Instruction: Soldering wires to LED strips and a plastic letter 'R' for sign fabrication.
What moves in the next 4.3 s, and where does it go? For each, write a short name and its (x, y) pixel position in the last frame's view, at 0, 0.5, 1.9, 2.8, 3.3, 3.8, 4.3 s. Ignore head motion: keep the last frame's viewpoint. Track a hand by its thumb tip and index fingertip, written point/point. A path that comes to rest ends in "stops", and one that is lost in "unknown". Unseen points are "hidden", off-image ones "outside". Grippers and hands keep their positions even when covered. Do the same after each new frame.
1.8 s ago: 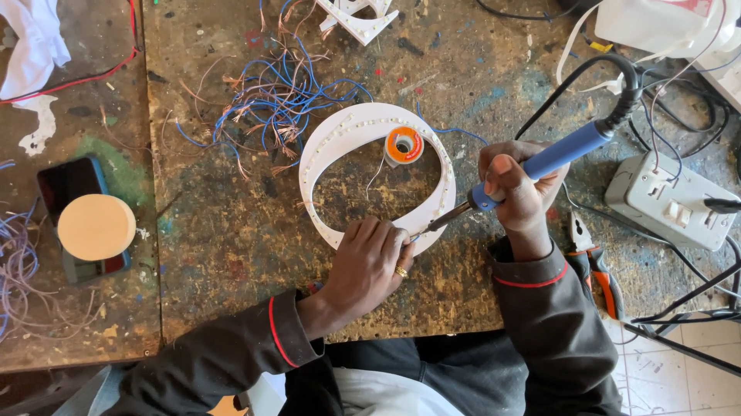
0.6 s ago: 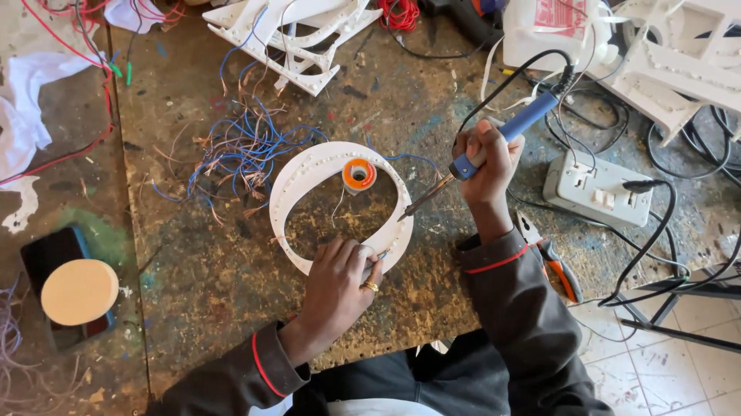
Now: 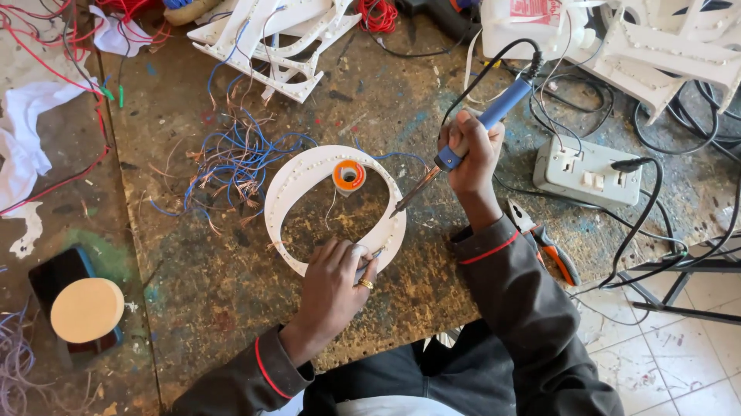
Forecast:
blue soldering iron: (465, 141) (463, 141) (469, 134) (506, 120) (511, 116) (497, 116) (456, 91)
white plastic letter O: (335, 214) (335, 214) (336, 213) (336, 198) (254, 83) outside outside
left hand: (375, 261)/(365, 262) (376, 262)/(365, 262) (389, 274)/(362, 248) (359, 283)/(353, 249) (287, 159)/(271, 120) (292, 83)/(278, 59) (631, 242)/(629, 226)
right hand: (458, 114)/(456, 147) (459, 113)/(455, 147) (463, 112)/(463, 144) (531, 79)/(519, 91) (539, 80)/(514, 103) (523, 77)/(500, 94) (471, 87)/(461, 82)

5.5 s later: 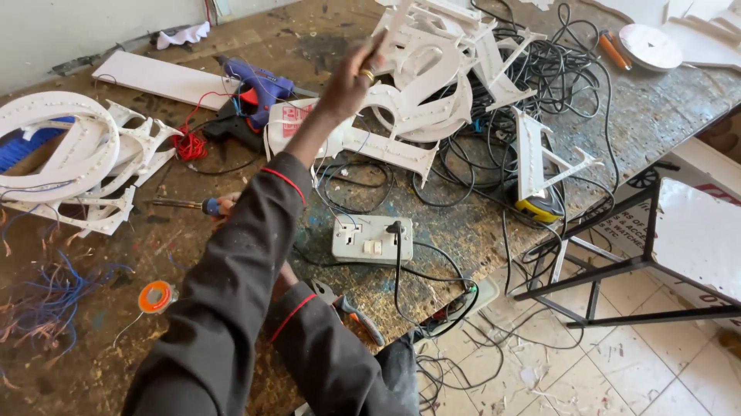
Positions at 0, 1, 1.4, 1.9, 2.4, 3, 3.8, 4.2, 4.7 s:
blue soldering iron: (220, 207) (207, 208) (213, 221) (234, 210) (236, 217) (230, 225) stops
white plastic letter R: (399, 125) (435, 115) (269, 105) outside (163, 402) (149, 407) stops
orange solder wire spool: (156, 297) (156, 297) (156, 297) (156, 297) (156, 297) (156, 297) (117, 324) (118, 331) hidden
white plastic letter H: (394, 29) (240, 90) (240, 90) (240, 90) (240, 90) hidden hidden hidden hidden
left hand: (380, 54)/(384, 31) (415, 125)/(411, 113) (283, 134)/(293, 71) outside (166, 387)/(168, 378) (129, 340)/(120, 317) (64, 292)/(74, 268) (101, 289)/(108, 276) (116, 306)/(113, 282)
right hand: (481, 228)/(474, 223) (442, 166)/(439, 163) (348, 143)/(348, 142) (237, 202)/(233, 198) (238, 206)/(230, 205) (234, 213)/(228, 216) stops

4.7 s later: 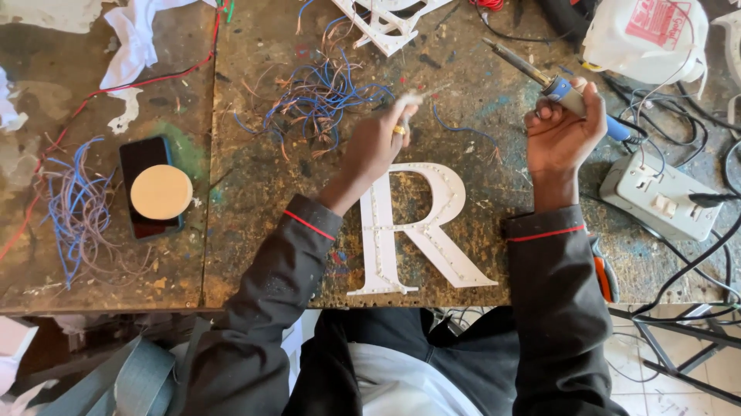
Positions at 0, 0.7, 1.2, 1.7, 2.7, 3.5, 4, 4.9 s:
blue soldering iron: (570, 98) (513, 128) (475, 152) (464, 156) stops
left hand: (401, 123)/(418, 99) (380, 192)/(379, 193) (384, 214)/(385, 220) (389, 218)/(374, 221) (387, 225)/(388, 220) stops
right hand: (587, 88)/(570, 87) (525, 92)/(508, 124) (473, 122)/(467, 150) (460, 125)/(452, 155) stops

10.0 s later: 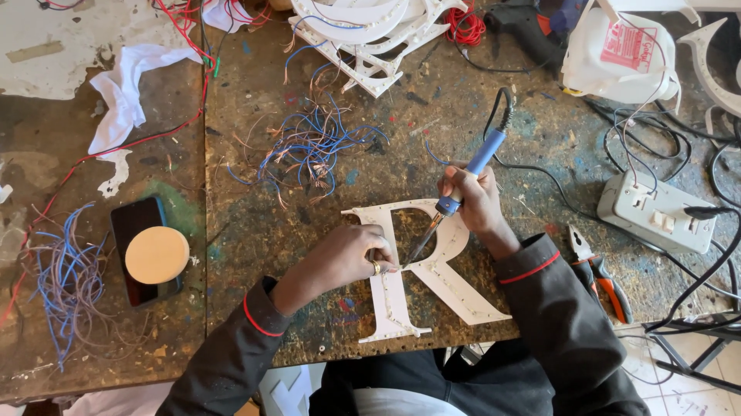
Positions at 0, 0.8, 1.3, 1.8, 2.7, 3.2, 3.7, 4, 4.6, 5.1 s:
left hand: (392, 268)/(387, 267) (393, 267)/(389, 268) (394, 267)/(390, 267) (395, 266)/(390, 267) (395, 267)/(390, 269) (395, 269)/(389, 268) (396, 267)/(389, 268) (395, 267)/(389, 268) (395, 268)/(391, 269) (375, 259)/(372, 256)

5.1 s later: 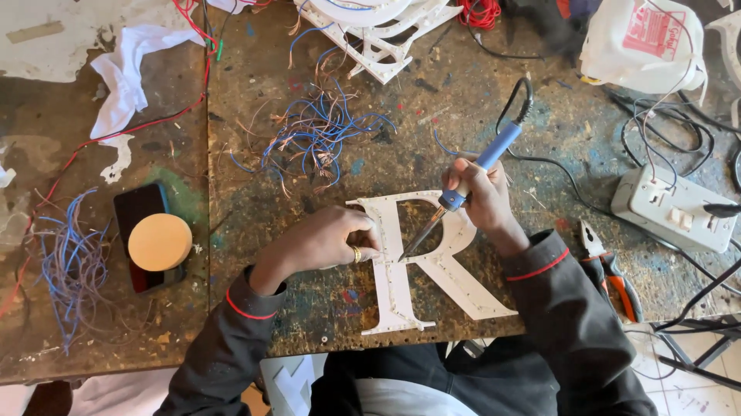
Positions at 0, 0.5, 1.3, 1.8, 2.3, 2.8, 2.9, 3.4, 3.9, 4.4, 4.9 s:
blue soldering iron: (464, 185) (487, 166) (533, 142) (495, 165) (476, 187) (496, 172) (498, 171) (502, 168) (506, 166) (509, 165) (520, 160)
orange solder wire spool: hidden (297, 239) (296, 202) (323, 266) (327, 264) (338, 273) (337, 266) (329, 247) (318, 264) (323, 265) (345, 251)
left hand: (378, 252)/(375, 249) (341, 217)/(345, 208) (313, 165)/(312, 157) (380, 270)/(380, 267) (376, 260)/(374, 257) (393, 263)/(387, 260) (387, 252)/(379, 246) (366, 215)/(367, 206) (360, 253)/(358, 249) (365, 255)/(361, 259) (381, 212)/(361, 225)
right hand: (458, 161)/(451, 187) (486, 141)/(479, 166) (546, 112)/(528, 135) (493, 139)/(487, 163) (467, 165)/(470, 188) (490, 146)/(493, 172) (491, 145)/(495, 172) (494, 144)/(497, 170) (501, 140)/(502, 166) (503, 139)/(504, 165) (519, 133)/(514, 159)

